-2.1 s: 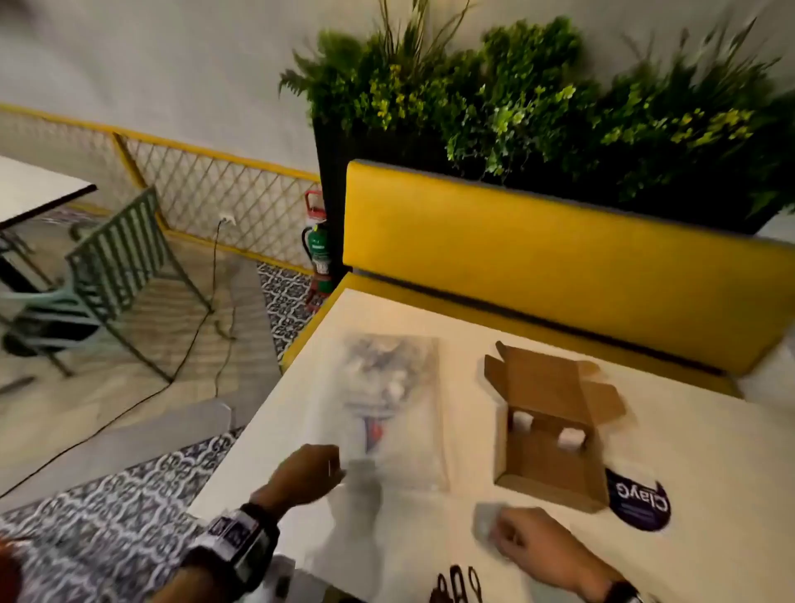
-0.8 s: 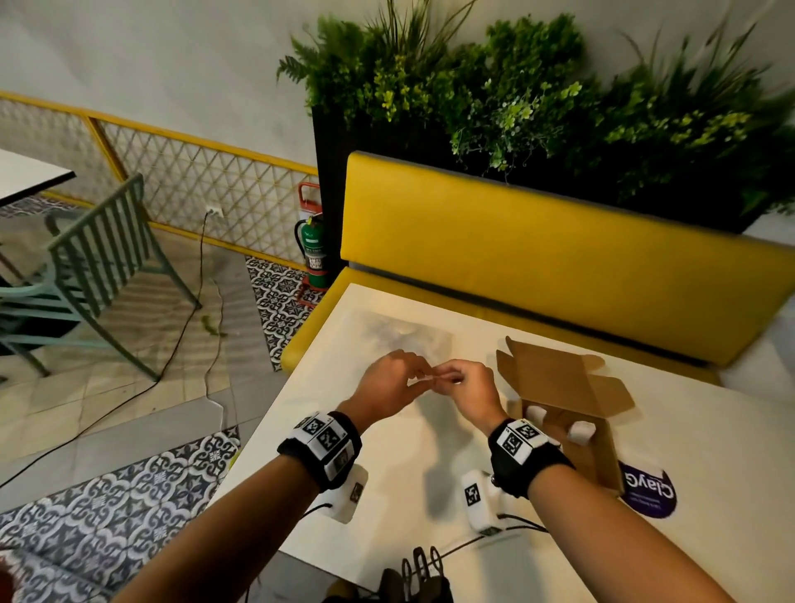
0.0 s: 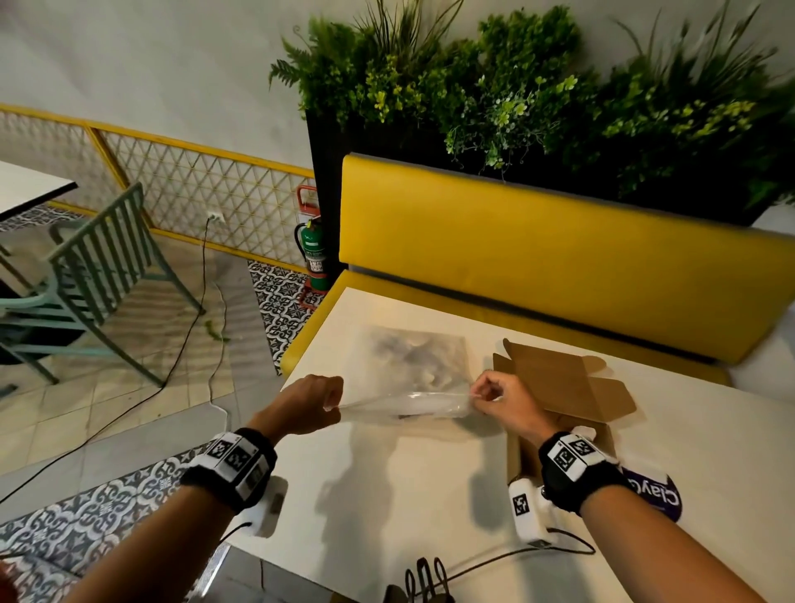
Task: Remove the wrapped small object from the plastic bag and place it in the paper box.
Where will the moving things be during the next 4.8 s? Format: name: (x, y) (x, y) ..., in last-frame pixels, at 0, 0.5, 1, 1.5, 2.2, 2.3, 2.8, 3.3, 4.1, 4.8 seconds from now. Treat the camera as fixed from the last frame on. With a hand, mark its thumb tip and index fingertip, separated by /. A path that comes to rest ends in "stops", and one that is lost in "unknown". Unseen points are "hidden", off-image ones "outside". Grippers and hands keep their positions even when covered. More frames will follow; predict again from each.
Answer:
translucent plastic bag: (410, 377) (413, 366) (395, 382) (389, 382) (399, 377) (398, 377) (396, 378) (401, 381) stops
small white tea bag: hidden hidden hidden hidden hidden hidden hidden hidden (414, 416) (542, 392)
left hand: (336, 410)/(331, 404) (363, 384)/(369, 369) (384, 424)/(398, 419) (403, 422)/(406, 365) (418, 396)/(421, 390) (419, 395)/(422, 390) (407, 396)/(411, 400) (425, 403)/(423, 409) (405, 434)/(413, 398) (532, 395)/(533, 392)
right hand: (468, 403)/(472, 399) (422, 400)/(426, 401) (433, 357)/(431, 356) (421, 360)/(421, 361) (438, 370)/(436, 370) (436, 369)/(435, 368) (434, 368)/(433, 370) (435, 374)/(433, 377) (439, 393)/(427, 391) (546, 402)/(537, 385)

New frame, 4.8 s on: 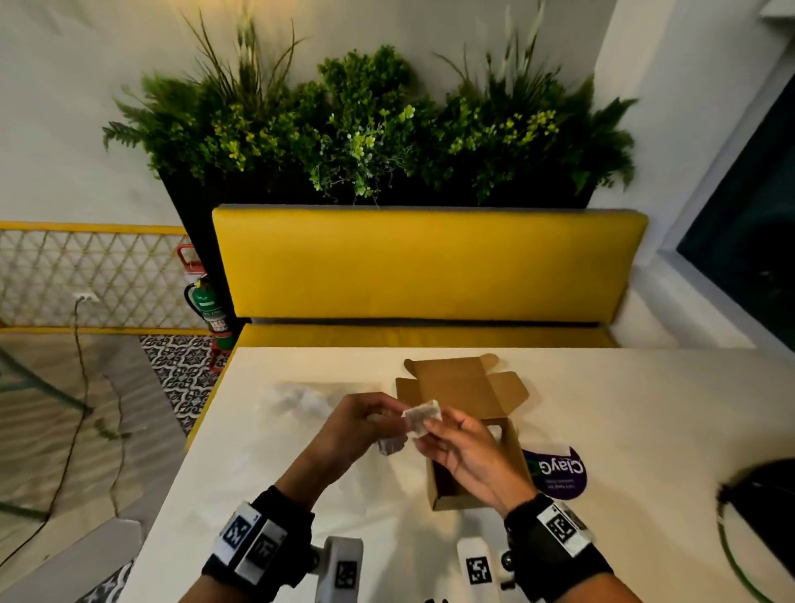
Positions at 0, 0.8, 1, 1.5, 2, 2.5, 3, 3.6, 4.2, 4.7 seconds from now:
small white tea bag: (422, 416) (464, 422) (462, 427) (458, 434) (450, 438) (448, 440) (451, 444) (444, 445) (440, 436) hidden
small white tea bag: (391, 444) hidden hidden hidden hidden hidden (411, 416) (419, 415) (420, 366) (444, 442)
left hand: (410, 424)/(412, 420) (457, 409)/(451, 403) (459, 414)/(455, 408) (452, 424)/(449, 418) (459, 439)/(443, 439) (461, 430)/(437, 440) (422, 427)/(427, 412) (425, 411)/(425, 410) (421, 359)/(419, 347) (441, 437)/(439, 433)
right hand: (428, 426)/(420, 409) (473, 411)/(467, 406) (477, 410)/(471, 400) (466, 423)/(465, 419) (453, 439)/(457, 442) (450, 434)/(453, 436) (452, 418)/(458, 424) (454, 457)/(446, 450) (436, 447)/(437, 439) (471, 443)/(465, 436)

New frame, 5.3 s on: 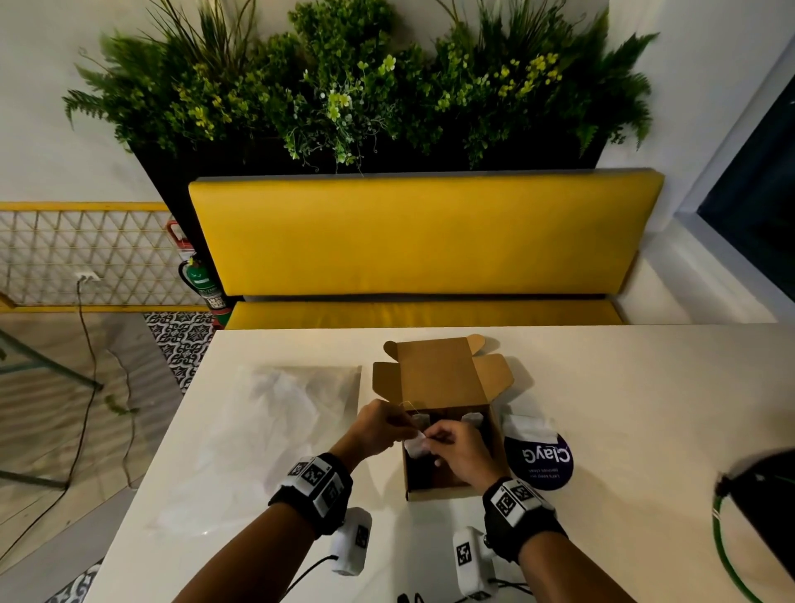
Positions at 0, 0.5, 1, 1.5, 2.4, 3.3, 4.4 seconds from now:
left hand: (415, 433)/(412, 431) (414, 429)/(412, 431) (421, 423)/(412, 428) (420, 416)/(406, 417) (420, 415)/(409, 414) (418, 418)/(406, 414) (296, 514)/(315, 521)
right hand: (421, 440)/(422, 437) (423, 438)/(423, 434) (419, 431)/(422, 432) (415, 430)/(420, 430) (422, 433)/(424, 432) (420, 434)/(425, 432) (346, 450)/(358, 434)

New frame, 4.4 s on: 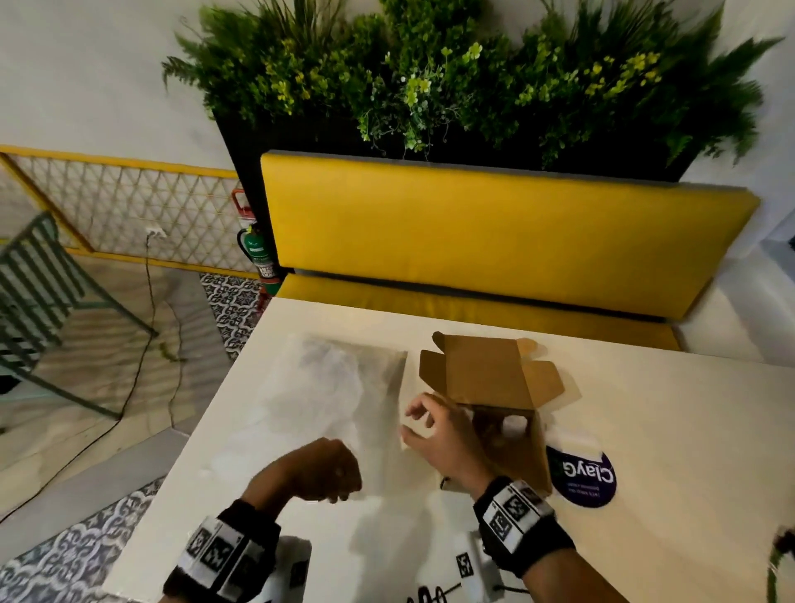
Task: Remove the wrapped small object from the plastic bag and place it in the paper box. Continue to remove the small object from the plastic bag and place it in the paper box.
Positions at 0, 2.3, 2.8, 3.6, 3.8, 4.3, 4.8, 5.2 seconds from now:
small white tea bag: hidden hidden (278, 465) (346, 412) (380, 416) (454, 436) (468, 437) (470, 441)
small white tea bag: hidden hidden (274, 500) (379, 435) (436, 437) (502, 461) (500, 460) (492, 462)
left hand: (341, 479)/(357, 489) (329, 427)/(335, 415) (292, 479)/(298, 461) (371, 418)/(367, 393) (382, 404)/(396, 389) (453, 434)/(456, 428) (472, 438)/(469, 434) (475, 434)/(473, 431)
right hand: (396, 428)/(407, 415) (337, 400)/(339, 403) (339, 425)/(341, 426) (385, 435)/(391, 426) (444, 440)/(445, 429) (504, 454)/(506, 458) (495, 451)/(492, 453) (490, 452)/(485, 453)

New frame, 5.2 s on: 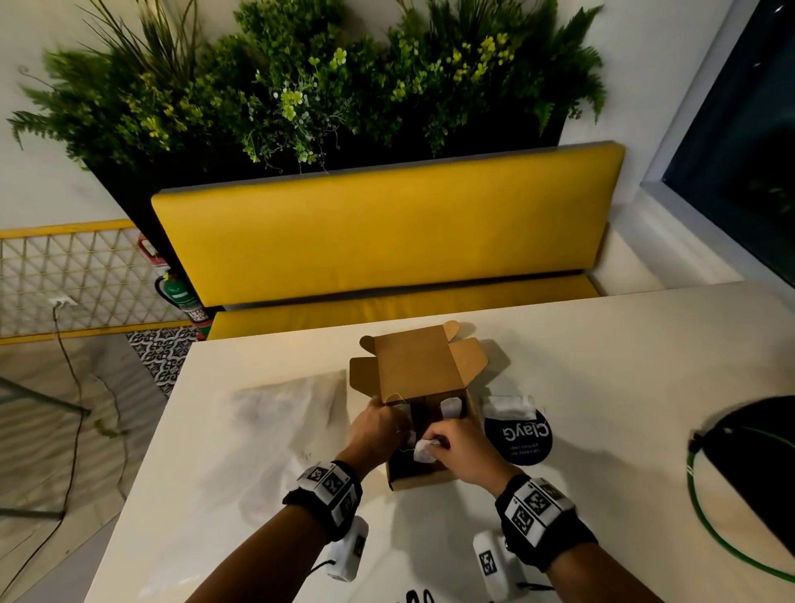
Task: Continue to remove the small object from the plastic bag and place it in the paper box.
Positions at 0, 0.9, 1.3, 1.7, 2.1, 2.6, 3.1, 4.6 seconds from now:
small white tea bag: (426, 451) (408, 450) (407, 446) (403, 441) stops
left hand: (410, 428)/(410, 426) (400, 451)/(395, 444) (397, 442)/(394, 441) (401, 436)/(395, 436) (400, 429)/(392, 429) (396, 430)/(386, 417) (274, 516)/(277, 519) (226, 549)/(239, 539)
right hand: (424, 442)/(421, 445) (402, 442)/(403, 449) (399, 442)/(410, 436) (411, 441)/(413, 439) (410, 438)/(411, 434) (415, 441)/(418, 435) (293, 535)/(295, 488) (254, 461)/(262, 461)

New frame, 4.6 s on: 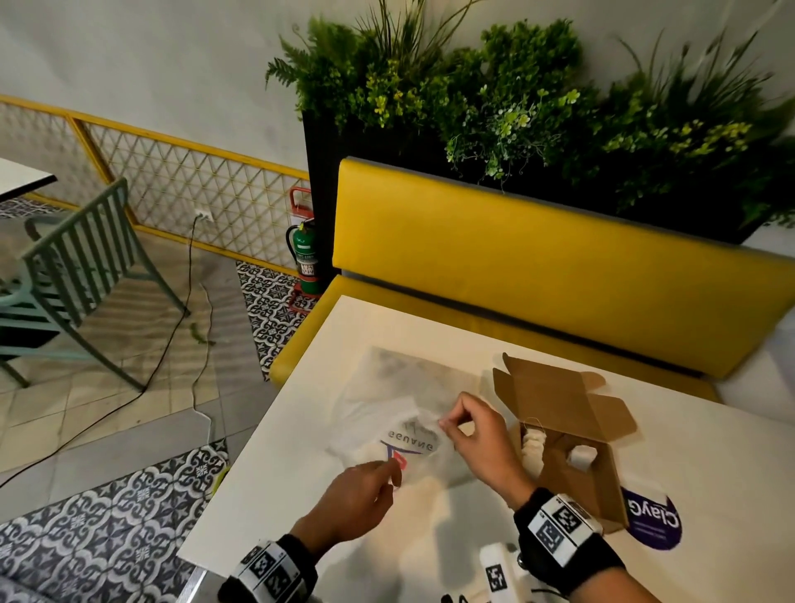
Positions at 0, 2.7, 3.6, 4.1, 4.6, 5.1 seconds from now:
small white tea bag: hidden hidden (456, 449) (530, 438) (566, 436) (576, 443)
left hand: (387, 487)/(398, 484) (433, 436)/(441, 445) (449, 459)/(445, 469) (533, 446)/(523, 435) (564, 421)/(563, 418) (572, 422)/(570, 430)
right hand: (439, 423)/(451, 427) (448, 418)/(455, 420) (468, 478)/(457, 427) (541, 446)/(535, 433) (571, 451)/(562, 432) (599, 438)/(585, 418)

